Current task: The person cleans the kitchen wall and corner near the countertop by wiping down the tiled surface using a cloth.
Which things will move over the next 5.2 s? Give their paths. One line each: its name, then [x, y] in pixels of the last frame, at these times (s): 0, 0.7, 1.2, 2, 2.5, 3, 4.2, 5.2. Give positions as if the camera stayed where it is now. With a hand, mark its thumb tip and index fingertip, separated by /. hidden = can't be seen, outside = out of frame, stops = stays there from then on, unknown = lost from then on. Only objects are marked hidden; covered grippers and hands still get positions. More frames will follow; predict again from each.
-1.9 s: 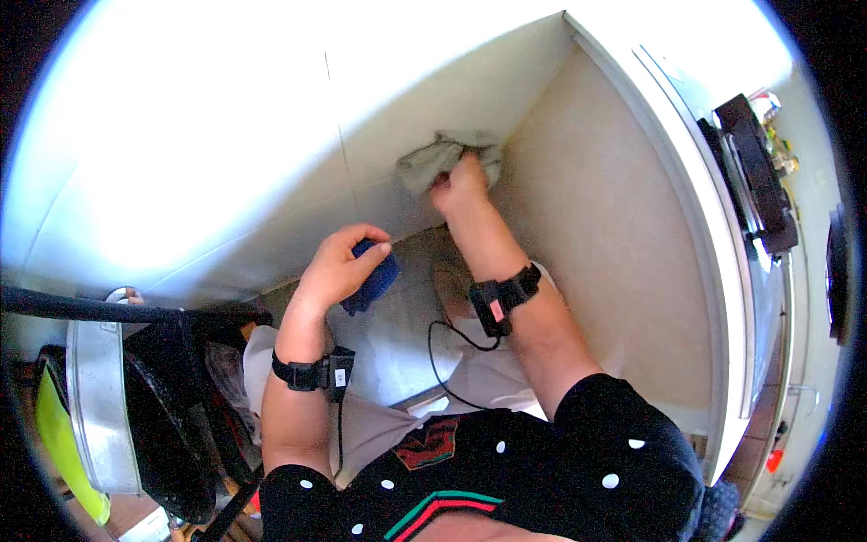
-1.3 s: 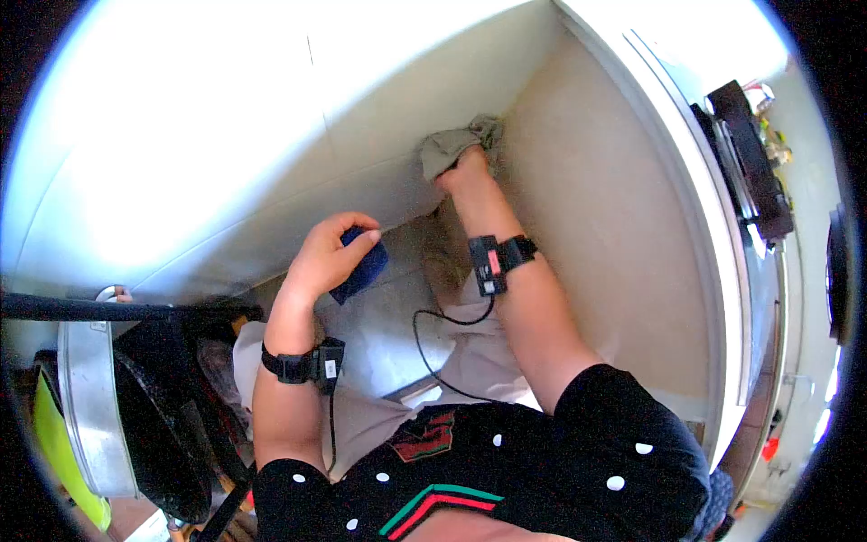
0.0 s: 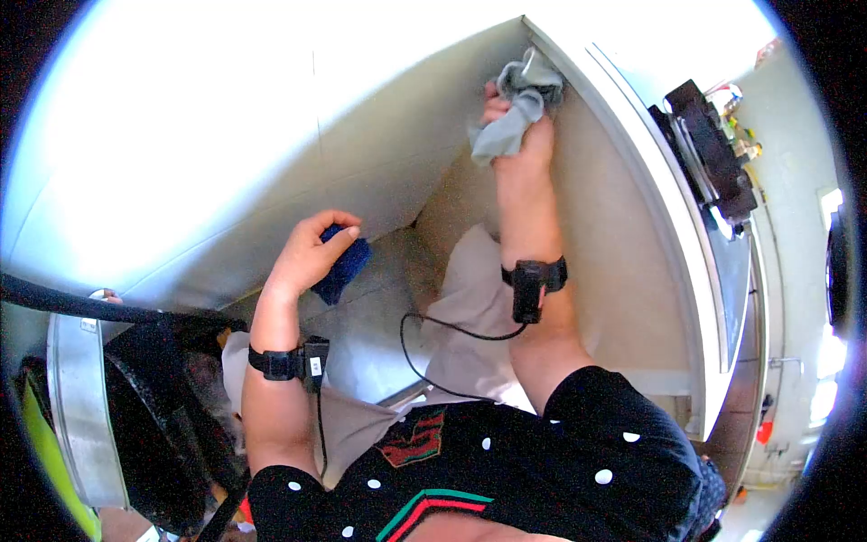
light gray cloth: [519, 106] [544, 101] [534, 158] [534, 249] [526, 183] [527, 137] [513, 94] [586, 219]
dark blue scouring cloth: [341, 264] [339, 264] [337, 269] [374, 226] [354, 244] [329, 241] [323, 232] [312, 248]
left hand: [356, 231]/[357, 224] [353, 232]/[353, 226] [351, 234]/[351, 226] [392, 180]/[389, 183] [365, 196]/[362, 196] [340, 194]/[341, 193] [336, 192]/[335, 190] [325, 199]/[325, 198]
right hand: [530, 88]/[510, 82] [565, 101]/[537, 92] [548, 147]/[535, 140] [551, 253]/[536, 246] [546, 177]/[526, 170] [561, 126]/[531, 124] [539, 74]/[512, 69] [622, 199]/[599, 193]

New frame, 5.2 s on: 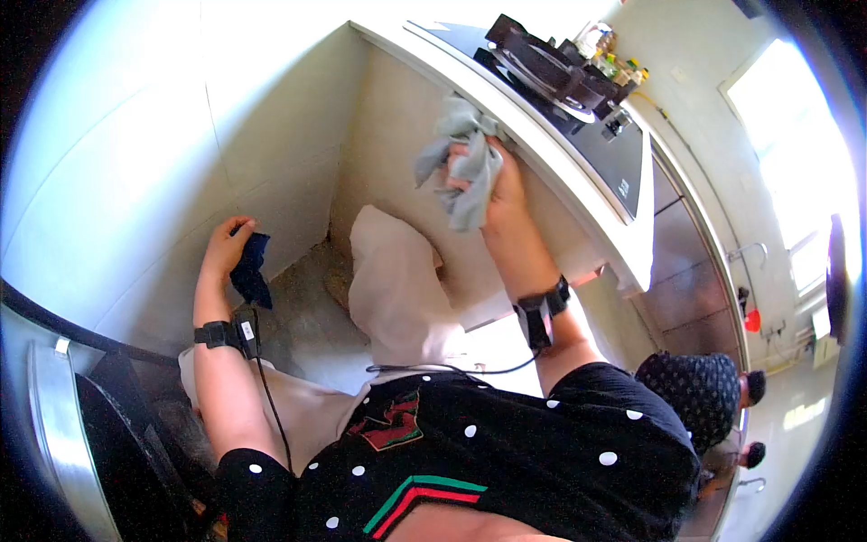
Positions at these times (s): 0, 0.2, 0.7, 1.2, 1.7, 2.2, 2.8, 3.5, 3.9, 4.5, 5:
light gray cloth: [463, 160] [519, 214] [471, 164] [377, 93] [517, 215] [566, 286] [509, 248] [389, 152] [379, 192] [354, 236] [392, 240]
dark blue scouring cloth: [251, 271] [252, 274] [260, 264] [260, 264] [256, 275] [258, 278] [270, 285] [260, 273] [258, 283] [257, 292] [270, 287]
left hand: [252, 224]/[252, 225] [254, 226]/[253, 227] [263, 220]/[262, 220] [259, 220]/[260, 221] [254, 225]/[254, 227] [256, 230]/[255, 233] [264, 243]/[261, 246] [259, 227]/[258, 227] [260, 237]/[259, 238] [258, 246]/[259, 242] [276, 244]/[281, 234]
right hand: [488, 134]/[466, 135] [547, 190]/[524, 190] [491, 130]/[463, 126] [399, 60]/[378, 64] [546, 190]/[524, 194] [605, 275]/[582, 253] [531, 226]/[513, 226] [407, 131]/[381, 149] [385, 190]/[376, 192] [368, 243]/[364, 224] [433, 232]/[418, 223]

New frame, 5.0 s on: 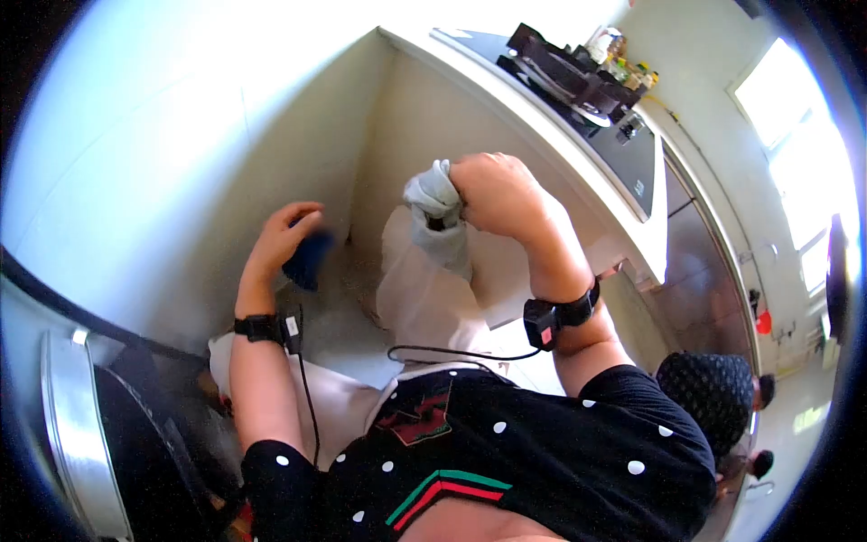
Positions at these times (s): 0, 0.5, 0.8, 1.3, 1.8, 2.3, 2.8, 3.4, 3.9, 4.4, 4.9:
light gray cloth: [436, 207] [380, 244] [372, 188] [332, 185] [539, 97] [524, 92] [393, 22] [579, 152] [648, 222] [539, 117] [408, 27]
dark blue scouring cloth: [308, 259] [327, 278] [315, 257] [341, 264] [332, 263] [315, 252] [314, 243] [313, 256] [305, 252] [310, 249] [304, 243]
left hand: [317, 216]/[320, 209] [347, 243]/[350, 227] [330, 234]/[331, 228] [351, 227]/[334, 192] [324, 204]/[330, 187] [306, 195]/[309, 192] [312, 197]/[314, 193] [307, 206]/[308, 205] [299, 201]/[300, 201] [305, 200]/[306, 200] [300, 196]/[300, 195]
right hand: [475, 200]/[461, 192] [411, 224]/[400, 215] [398, 194]/[397, 183] [336, 200]/[335, 178] [518, 151]/[553, 103] [523, 120]/[540, 108] [400, 39]/[406, 26] [584, 187]/[596, 163] [648, 255]/[660, 235] [545, 144]/[558, 130] [419, 43]/[426, 30]

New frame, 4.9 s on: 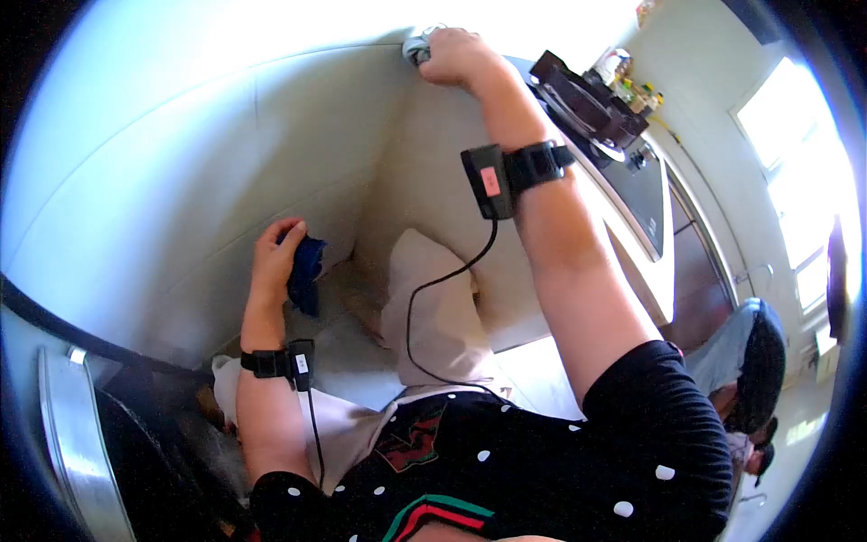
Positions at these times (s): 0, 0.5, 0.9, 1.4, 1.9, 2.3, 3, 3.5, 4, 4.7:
light gray cloth: [420, 47] [405, 43] [350, 36] [319, 230] [284, 66] [404, 76] [372, 90] [383, 101] [348, 92] [297, 78]
dark blue scouring cloth: [305, 272] [302, 271] [294, 270] [278, 265] [286, 251] [294, 249] [293, 249] [293, 250] [289, 249] [286, 269]
left hand: [301, 224]/[300, 221] [297, 223]/[297, 221] [285, 222]/[285, 220] [264, 225]/[263, 221] [273, 213]/[273, 212] [283, 216]/[284, 216] [282, 215]/[282, 215] [283, 215]/[283, 214] [279, 214]/[279, 213] [280, 229]/[275, 222]
right hand: [430, 66]/[439, 51] [416, 65]/[418, 41] [332, 69]/[376, 22] [322, 244]/[310, 228] [292, 103]/[292, 54] [382, 86]/[411, 70] [342, 115]/[367, 86] [352, 115]/[390, 94] [329, 111]/[363, 84] [297, 109]/[295, 73]

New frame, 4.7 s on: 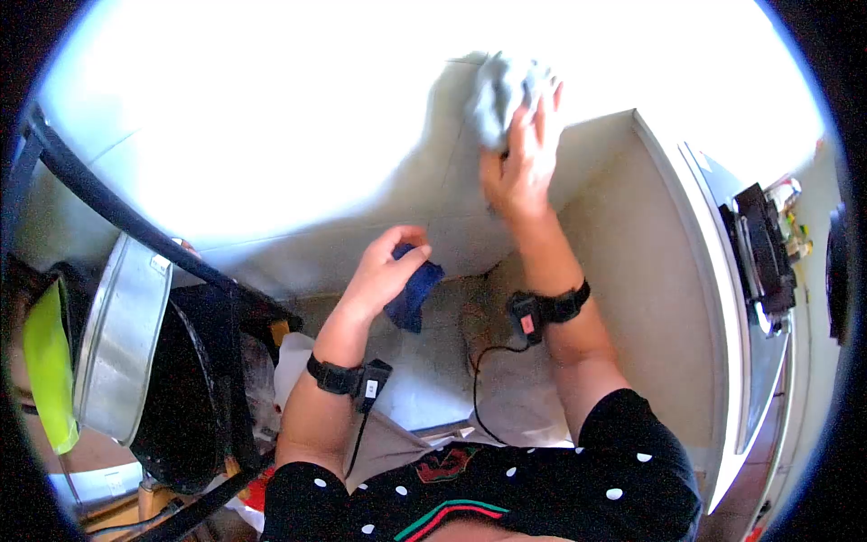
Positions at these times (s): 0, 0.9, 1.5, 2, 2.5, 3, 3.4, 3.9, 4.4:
light gray cloth: [507, 98] [508, 64] [291, 165] outside [190, 62] [478, 2] hidden [249, 126] hidden
dark blue scouring cloth: [413, 291] [430, 311] [412, 295] [409, 297] [417, 291] [411, 294] [412, 294] [406, 290] [405, 300]
left hand: [425, 250]/[423, 236] [447, 266]/[457, 255] [421, 242]/[430, 238] [416, 245]/[424, 240] [425, 242]/[434, 240] [418, 243]/[427, 242] [418, 244]/[427, 239] [411, 240]/[420, 236] [412, 248]/[422, 242]
right hand: [495, 134]/[506, 92] [500, 104]/[513, 55] [324, 184]/[310, 166] [554, 13]/outside [233, 77]/[202, 64] [501, 31]/outside unknown

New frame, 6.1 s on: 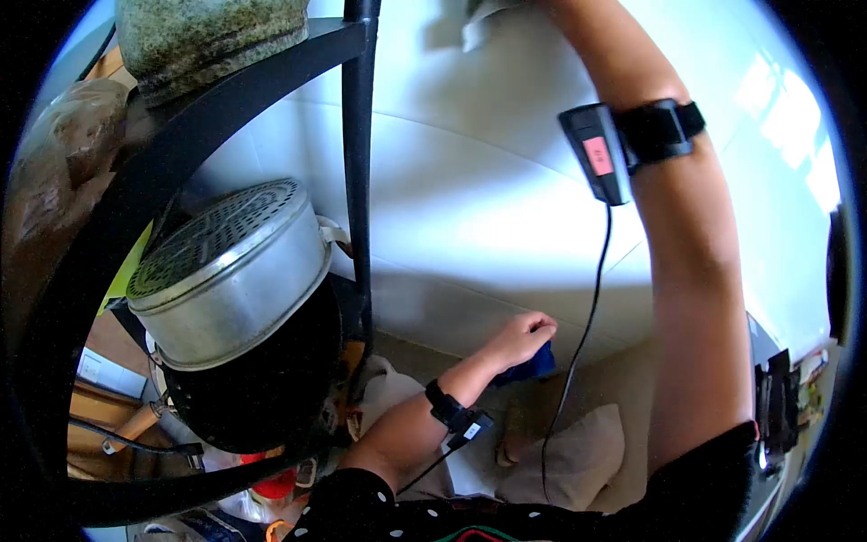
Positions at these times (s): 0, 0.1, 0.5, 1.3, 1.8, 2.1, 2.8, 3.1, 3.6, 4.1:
light gray cloth: hidden [446, 32] [387, 134] [526, 219] [329, 105] [320, 146] [327, 174] [387, 193] [336, 192] [303, 135]

